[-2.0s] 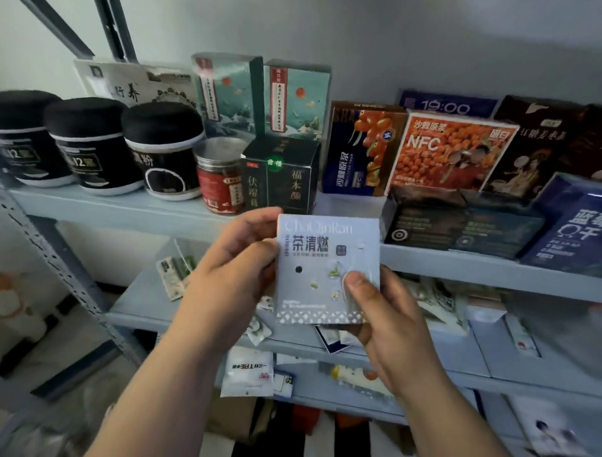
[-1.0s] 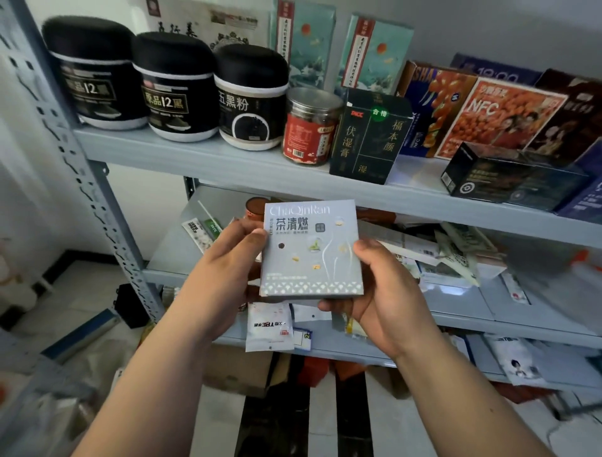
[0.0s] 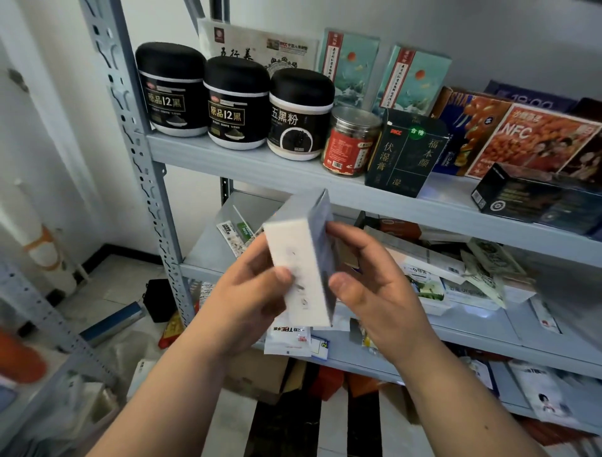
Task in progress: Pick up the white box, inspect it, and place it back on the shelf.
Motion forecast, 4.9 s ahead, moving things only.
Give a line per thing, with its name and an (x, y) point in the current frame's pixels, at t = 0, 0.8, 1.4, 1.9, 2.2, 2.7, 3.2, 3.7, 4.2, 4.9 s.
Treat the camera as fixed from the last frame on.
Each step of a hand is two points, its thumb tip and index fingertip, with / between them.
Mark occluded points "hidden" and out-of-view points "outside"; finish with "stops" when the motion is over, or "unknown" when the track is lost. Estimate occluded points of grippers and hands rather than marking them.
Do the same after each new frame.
pale lavender-white tea box: (303, 258) (317, 254) (323, 243) (329, 244) (337, 241) (390, 254) (443, 243) (483, 213) (481, 177) (465, 163)
left hand: (306, 274)/(311, 227) (279, 239)/(296, 230) (293, 262)/(304, 237) (292, 260)/(294, 225) (299, 261)/(304, 228) (360, 253)/(358, 236) (438, 225)/(439, 226) (491, 195)/(452, 200) (452, 178)/(436, 128) (444, 188)/(438, 131)
right hand: (326, 277)/(328, 223) (365, 247)/(343, 243) (352, 244)/(347, 221) (364, 257)/(355, 223) (368, 262)/(363, 222) (420, 237)/(419, 219) (477, 239)/(484, 193) (498, 211)/(496, 172) (482, 181)/(494, 150) (466, 172)/(479, 131)

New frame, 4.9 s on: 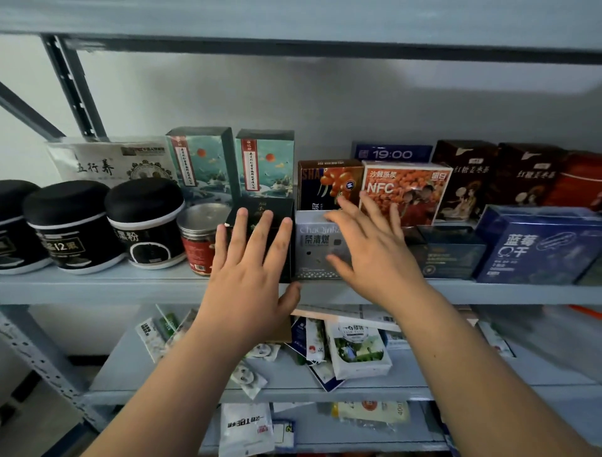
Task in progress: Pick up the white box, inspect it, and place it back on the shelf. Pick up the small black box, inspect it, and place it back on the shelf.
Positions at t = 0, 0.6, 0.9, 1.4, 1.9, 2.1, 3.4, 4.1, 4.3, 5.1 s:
small black box: (418, 247) (418, 247) (418, 247) (425, 267) (409, 296) (405, 296) (411, 293) (404, 311) (401, 308) (393, 307)
left hand: (297, 281)/(281, 221) (398, 278)/(397, 227) (403, 265)/(406, 223) (453, 285)/(448, 255) (410, 313)/(395, 267) (397, 303)/(383, 273) (389, 311)/(379, 300) (363, 307)/(383, 296) (359, 292)/(368, 284) (361, 295)/(356, 300)
right hand: (327, 251)/(327, 208) (417, 282)/(431, 231) (420, 284)/(436, 230) (449, 286)/(447, 229) (434, 293)/(437, 268) (440, 321)/(425, 272) (440, 323)/(433, 261) (417, 357)/(427, 262) (413, 348)/(432, 266) (398, 352)/(408, 276)

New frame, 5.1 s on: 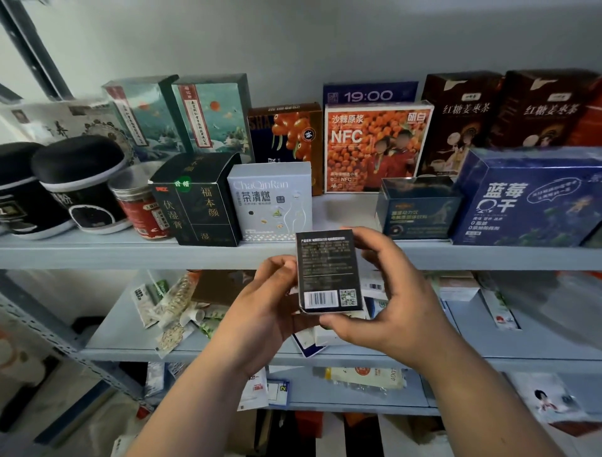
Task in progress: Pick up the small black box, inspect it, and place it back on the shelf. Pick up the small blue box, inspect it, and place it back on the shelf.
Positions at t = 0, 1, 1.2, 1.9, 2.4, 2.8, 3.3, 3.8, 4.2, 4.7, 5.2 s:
small black box: (328, 271) (329, 264) (332, 263) (341, 221) (336, 218) (348, 208) stops
small blue box: (419, 208) (419, 208) (419, 208) (419, 208) (419, 208) (419, 208) (419, 208) (445, 213) (446, 257) (368, 282) (339, 280)
left hand: (298, 258)/(306, 264) (289, 245)/(312, 252) (288, 247)/(312, 244) (292, 220)/(293, 166) (286, 219)/(291, 172) (284, 217)/(292, 169) (413, 224)/(415, 178) (433, 220)/(439, 193) (434, 244)/(445, 220) (358, 317)/(332, 240) (303, 286)/(302, 248)
right hand: (323, 321)/(338, 235) (329, 303)/(334, 244) (331, 306)/(340, 239) (338, 254)/(349, 201) (341, 242)/(345, 193) (342, 228)/(340, 178) (440, 264)/(441, 217) (475, 266)/(471, 225) (477, 273)/(468, 218) (401, 285)/(385, 268) (378, 284)/(368, 275)

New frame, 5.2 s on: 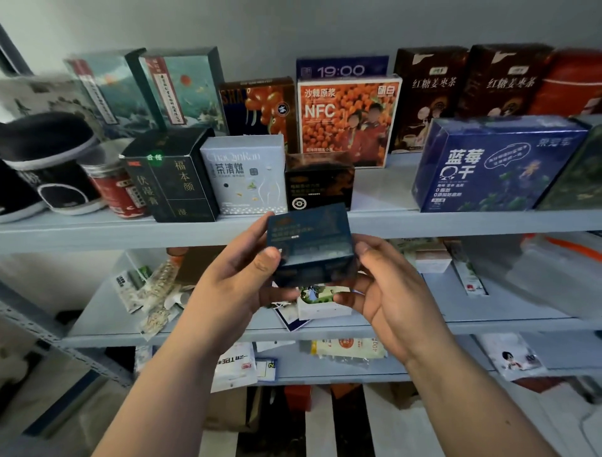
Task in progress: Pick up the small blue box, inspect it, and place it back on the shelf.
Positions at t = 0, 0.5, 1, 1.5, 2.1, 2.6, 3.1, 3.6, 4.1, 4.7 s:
small blue box: (311, 245) (318, 231) (313, 251) (305, 261) (295, 252) (306, 253) (318, 241) (316, 240) (352, 258) (385, 191)
left hand: (277, 250)/(276, 216) (289, 244)/(280, 221) (298, 289)/(281, 209) (284, 296)/(293, 219) (277, 252)/(290, 240) (271, 243)/(290, 254) (289, 264)/(307, 252) (282, 243)/(311, 238) (300, 250)/(326, 244) (341, 222)/(337, 161)
right hand: (348, 247)/(339, 241) (342, 241)/(336, 217) (327, 271)/(322, 217) (324, 273)/(325, 220) (327, 278)/(333, 230) (343, 252)/(343, 223) (309, 284)/(329, 205) (327, 282)/(349, 197) (352, 277)/(355, 228) (394, 221)/(393, 180)

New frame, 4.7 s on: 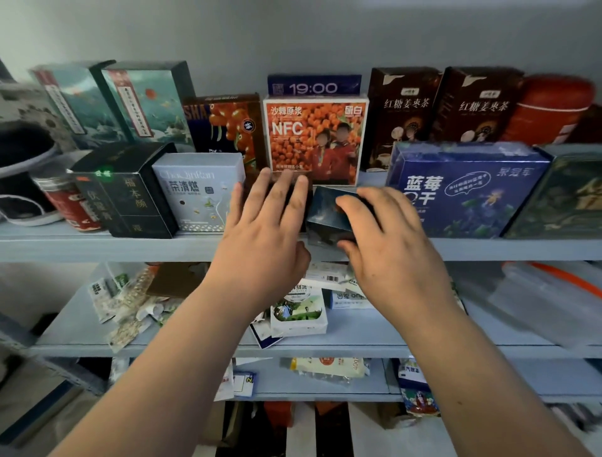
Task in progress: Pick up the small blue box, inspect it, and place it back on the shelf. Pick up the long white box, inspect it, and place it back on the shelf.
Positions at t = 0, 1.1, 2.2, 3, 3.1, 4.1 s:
small blue box: (337, 217) (357, 203) stops
long white box with calligraphy: (28, 108) (28, 108) outside outside outside outside
left hand: (297, 246)/(295, 183) (139, 225)/(104, 157) outside outside outside outside
right hand: (353, 246)/(351, 204) (182, 230)/(173, 153) outside outside outside outside

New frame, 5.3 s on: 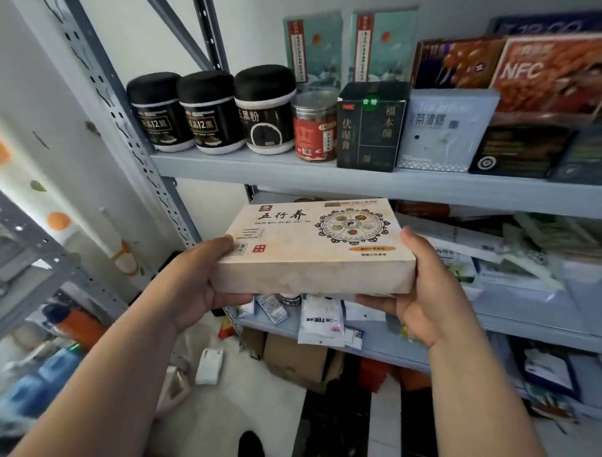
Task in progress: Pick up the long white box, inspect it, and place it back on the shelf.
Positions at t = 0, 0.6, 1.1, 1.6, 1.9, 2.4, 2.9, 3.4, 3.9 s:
long white box with calligraphy: (315, 245) (329, 220) (309, 234) (318, 250) (322, 248) (329, 253) (317, 274) (296, 259) (261, 270)
left hand: (234, 239)/(242, 247) (283, 259)/(289, 264) (298, 294)/(322, 293) (222, 245)/(248, 252) (223, 262)/(235, 239) (233, 271)/(246, 254) (222, 273)/(238, 274) (252, 301)/(258, 284) (295, 323)/(329, 321)
right hand: (399, 227)/(380, 235) (351, 254)/(338, 239) (340, 283)/(317, 289) (380, 269)/(378, 251) (380, 283)/(387, 247) (395, 276)/(386, 265) (392, 276)/(379, 281) (352, 281)/(339, 261) (312, 293)/(338, 255)

